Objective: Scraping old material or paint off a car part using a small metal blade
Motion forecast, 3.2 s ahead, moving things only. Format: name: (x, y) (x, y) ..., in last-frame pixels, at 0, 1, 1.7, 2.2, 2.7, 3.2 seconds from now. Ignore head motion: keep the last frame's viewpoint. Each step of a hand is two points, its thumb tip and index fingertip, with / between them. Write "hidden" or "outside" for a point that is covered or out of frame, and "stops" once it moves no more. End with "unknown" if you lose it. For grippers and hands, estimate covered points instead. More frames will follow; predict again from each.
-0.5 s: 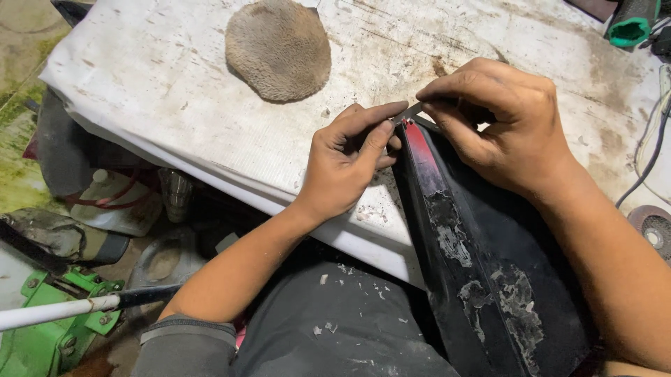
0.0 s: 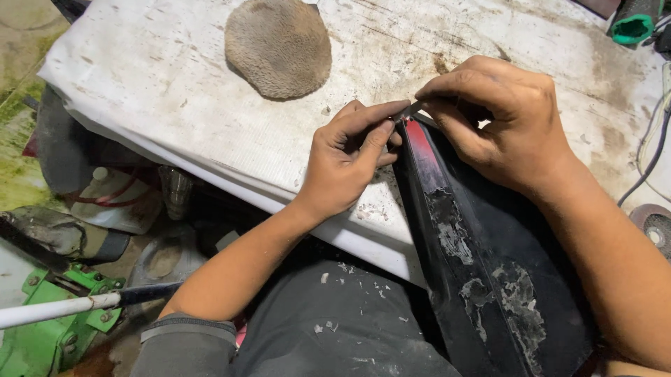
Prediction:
small metal blade: (409, 111) (417, 131) (419, 112) (423, 125) (422, 114) (423, 114)
left hand: (392, 126)/(403, 102) (401, 143)/(414, 115) (398, 122)/(412, 106) (407, 136)/(414, 108) (402, 125)/(410, 98) (402, 125)/(410, 96)
right hand: (425, 100)/(425, 92) (436, 114)/(432, 113) (438, 99)/(440, 100) (444, 109)/(442, 112) (443, 100)/(442, 102) (439, 101)/(442, 101)

